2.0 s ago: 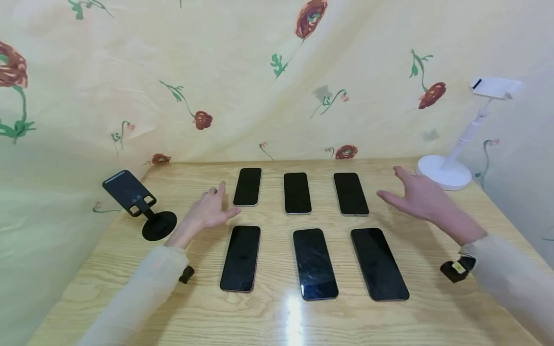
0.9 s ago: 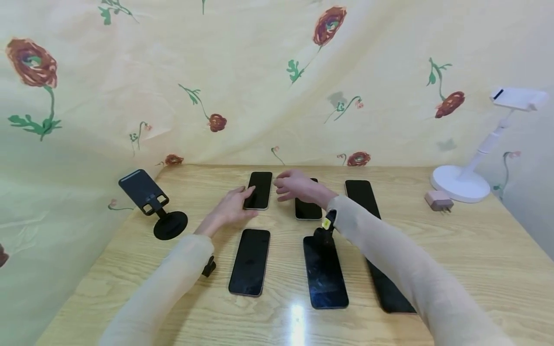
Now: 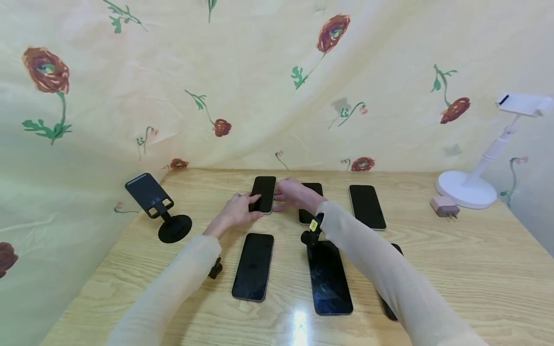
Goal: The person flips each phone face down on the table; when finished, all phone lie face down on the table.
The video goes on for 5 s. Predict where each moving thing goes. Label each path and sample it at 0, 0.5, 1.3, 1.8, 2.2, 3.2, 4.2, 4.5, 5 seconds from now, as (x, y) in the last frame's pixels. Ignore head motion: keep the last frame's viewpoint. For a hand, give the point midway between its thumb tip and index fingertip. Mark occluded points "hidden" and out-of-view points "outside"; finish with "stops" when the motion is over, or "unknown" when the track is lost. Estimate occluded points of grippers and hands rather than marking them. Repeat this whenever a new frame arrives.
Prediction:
white smartphone: (262, 194) (263, 194) (262, 192) (260, 189) (259, 188) (257, 188) (255, 192) stops
left hand: (270, 203) (270, 203) (272, 200) (271, 198) (269, 196) (266, 194) (259, 195) (256, 196) (255, 199)
right hand: (286, 192) (287, 190) (278, 192) (279, 191) (275, 190) (266, 190) (262, 194) (261, 197) (262, 202)

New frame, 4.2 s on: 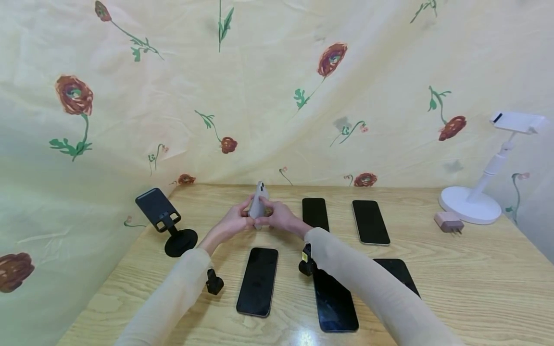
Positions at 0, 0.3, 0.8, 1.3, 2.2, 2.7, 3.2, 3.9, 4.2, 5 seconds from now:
left hand: (264, 208) (260, 209) (259, 212) (259, 220) (257, 220) (259, 222) (286, 212) (318, 228) stops

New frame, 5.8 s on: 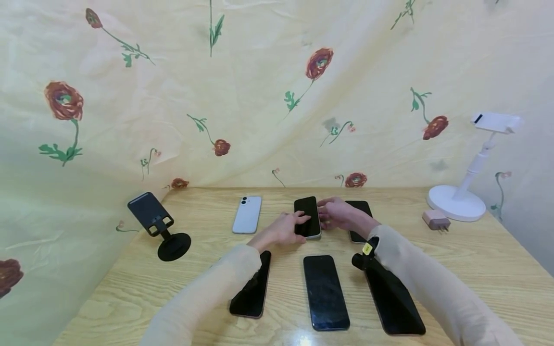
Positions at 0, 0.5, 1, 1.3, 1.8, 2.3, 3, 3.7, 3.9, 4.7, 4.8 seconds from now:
white smartphone: (307, 217) (305, 215) (304, 213) (302, 212) (301, 212) (301, 210) (296, 212) stops
left hand: (317, 227) (317, 225) (316, 221) (315, 220) (313, 217) (313, 214) (307, 211) (304, 211) (304, 212) (302, 216) (302, 217)
right hand: (326, 207) (326, 208) (323, 204) (321, 204) (317, 205) (315, 205) (308, 207) (305, 210) (306, 211) (307, 218) (307, 218)

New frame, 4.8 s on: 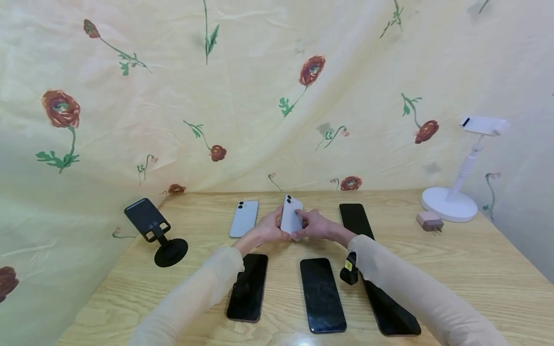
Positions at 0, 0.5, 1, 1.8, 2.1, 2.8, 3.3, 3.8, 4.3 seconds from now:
left hand: (298, 220) (295, 223) (299, 228) (299, 230) (295, 229) (329, 221) (363, 232) (368, 235) (369, 237)
right hand: (303, 222) (303, 223) (303, 225) (304, 225) (304, 226) (348, 204) (381, 210) (381, 215) (378, 218)

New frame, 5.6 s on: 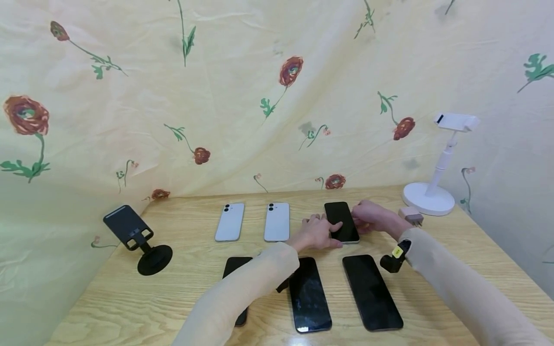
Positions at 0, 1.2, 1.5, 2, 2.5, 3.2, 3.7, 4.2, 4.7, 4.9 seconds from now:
white smartphone: (342, 222) (340, 217) (339, 216) (337, 215) (334, 213) (331, 215) stops
left hand: (353, 233) (351, 229) (353, 226) (352, 221) (350, 217) (344, 213) (340, 214) (339, 214) (335, 217) (336, 219)
right hand: (360, 217) (360, 212) (357, 208) (355, 207) (350, 206) (343, 209) (340, 213) (338, 216) (338, 221) (340, 223)

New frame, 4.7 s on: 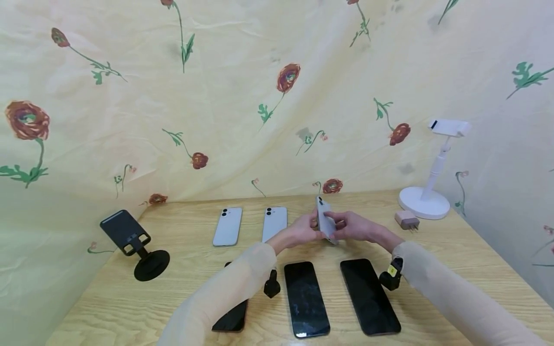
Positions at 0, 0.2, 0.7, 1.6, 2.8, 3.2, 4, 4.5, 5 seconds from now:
left hand: (333, 221) (333, 222) (331, 237) (329, 235) (249, 270) (231, 297) (241, 305) stops
right hand: (335, 225) (338, 226) (339, 229) (340, 231) (303, 236) (268, 254) (258, 264) stops

